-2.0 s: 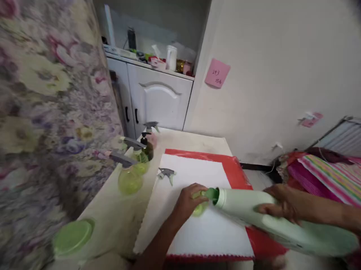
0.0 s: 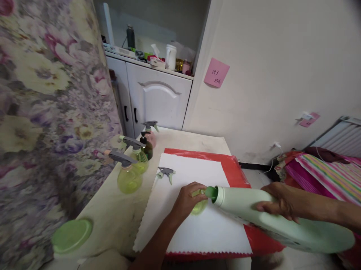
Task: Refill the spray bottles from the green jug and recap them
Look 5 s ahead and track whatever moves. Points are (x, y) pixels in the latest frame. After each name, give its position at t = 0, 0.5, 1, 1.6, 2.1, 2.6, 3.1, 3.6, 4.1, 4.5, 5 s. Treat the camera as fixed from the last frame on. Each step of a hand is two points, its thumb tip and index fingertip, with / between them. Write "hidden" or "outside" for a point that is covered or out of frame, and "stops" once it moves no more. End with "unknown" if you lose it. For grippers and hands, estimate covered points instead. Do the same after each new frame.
pale green detergent jug: (283, 219) (283, 220) (279, 223) (274, 226) (255, 195) (206, 157) (202, 159) stops
grey spray head with green trigger: (166, 173) (166, 173) (166, 173) (166, 173) (166, 173) (166, 173) (166, 173) (166, 173) (166, 173) (167, 171) (165, 155)
left hand: (207, 197)/(209, 191) (208, 197)/(209, 191) (208, 197)/(209, 191) (207, 197)/(208, 191) (204, 196)/(207, 189) (200, 201)/(206, 189) (199, 202)/(206, 188) (198, 201)/(201, 185) (176, 181)/(176, 176) (163, 176)/(165, 173) (176, 161)/(173, 158)

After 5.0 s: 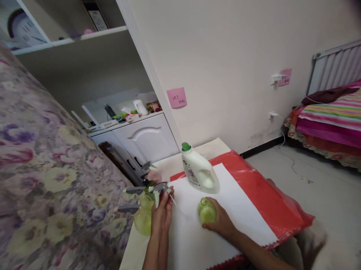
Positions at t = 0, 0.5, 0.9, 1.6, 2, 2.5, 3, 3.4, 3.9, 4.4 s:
yellow-green translucent bottle: (207, 212) (206, 213) (207, 212) (208, 214) (209, 214) (207, 214) (209, 218) (212, 216) (216, 214) (212, 210)
grey spray head with green trigger: (160, 190) (170, 187) (194, 196) (194, 204) (196, 203) (192, 202) (190, 200) (188, 198) (188, 200) (187, 202)
left hand: (170, 190)/(169, 188) (180, 185)/(174, 180) (202, 198)/(195, 191) (200, 206)/(195, 197) (203, 205)/(198, 196) (201, 207)/(196, 196) (201, 204)/(199, 199) (200, 199)/(199, 197) (201, 200)/(199, 197) (198, 202)/(196, 197)
right hand: (205, 227)/(207, 199) (203, 230)/(205, 199) (204, 230)/(206, 199) (206, 230)/(206, 199) (207, 229)/(205, 200) (207, 230)/(205, 201) (209, 230)/(207, 205) (215, 207)/(209, 203) (218, 193)/(206, 205) (218, 205)/(207, 202)

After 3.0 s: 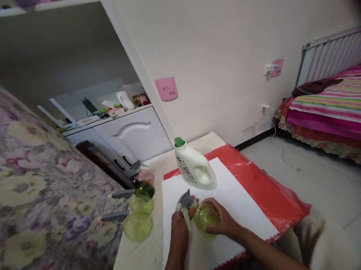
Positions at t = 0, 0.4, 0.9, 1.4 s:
yellow-green translucent bottle: (207, 219) (211, 216) (214, 213) (210, 209)
right hand: (208, 233)/(204, 205) (213, 207)/(206, 203) (216, 191)/(203, 205) (216, 203)/(204, 201)

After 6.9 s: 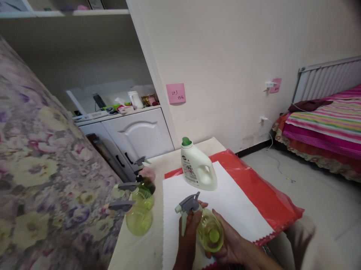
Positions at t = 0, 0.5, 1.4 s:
yellow-green translucent bottle: (210, 231) (209, 224) (212, 217)
grey spray head with green trigger: (189, 204) (192, 194) (205, 196)
left hand: (200, 210)/(202, 205) (201, 208)/(202, 198) (217, 221)/(207, 201)
right hand: (213, 210)/(209, 242) (217, 209)/(202, 224) (211, 234)/(211, 203)

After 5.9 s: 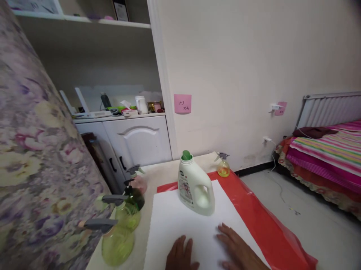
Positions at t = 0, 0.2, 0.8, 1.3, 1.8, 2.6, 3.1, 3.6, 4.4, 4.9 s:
yellow-green translucent bottle: (118, 245) (118, 245) (114, 253) (120, 251) (186, 254) outside outside outside outside outside
grey spray head with peach trigger: (99, 225) (99, 225) (102, 229) (97, 234) (168, 217) (167, 245) (167, 250) (174, 250) (170, 246) (170, 242)
right hand: (229, 268)/(219, 237) outside/(217, 247) outside/(221, 252) outside/(221, 252) outside/(209, 240) outside outside outside outside outside

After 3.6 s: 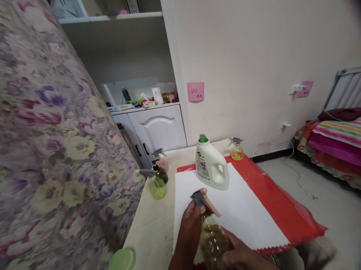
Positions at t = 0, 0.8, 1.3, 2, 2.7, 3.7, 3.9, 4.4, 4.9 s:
yellow-green translucent bottle: (214, 244) (215, 243) (212, 234) (219, 229) (226, 215) (214, 207) stops
grey spray head with peach trigger: (200, 199) (197, 194) (196, 194) (163, 193) (173, 187) (186, 192) stops
left hand: (201, 205)/(206, 199) (194, 202)/(206, 199) (199, 201)/(204, 196) (171, 196)/(171, 189) (173, 196)/(172, 190) (179, 200)/(184, 198) (180, 201)/(184, 194) (195, 199)/(196, 193) (214, 205)/(211, 190)
right hand: (225, 268)/(205, 230) (227, 259)/(206, 231) (221, 263)/(208, 226) (222, 252)/(219, 214) (226, 231)/(228, 202) (216, 224)/(215, 194) (218, 228)/(218, 196) (230, 175)/(232, 167) (214, 164)/(218, 166)

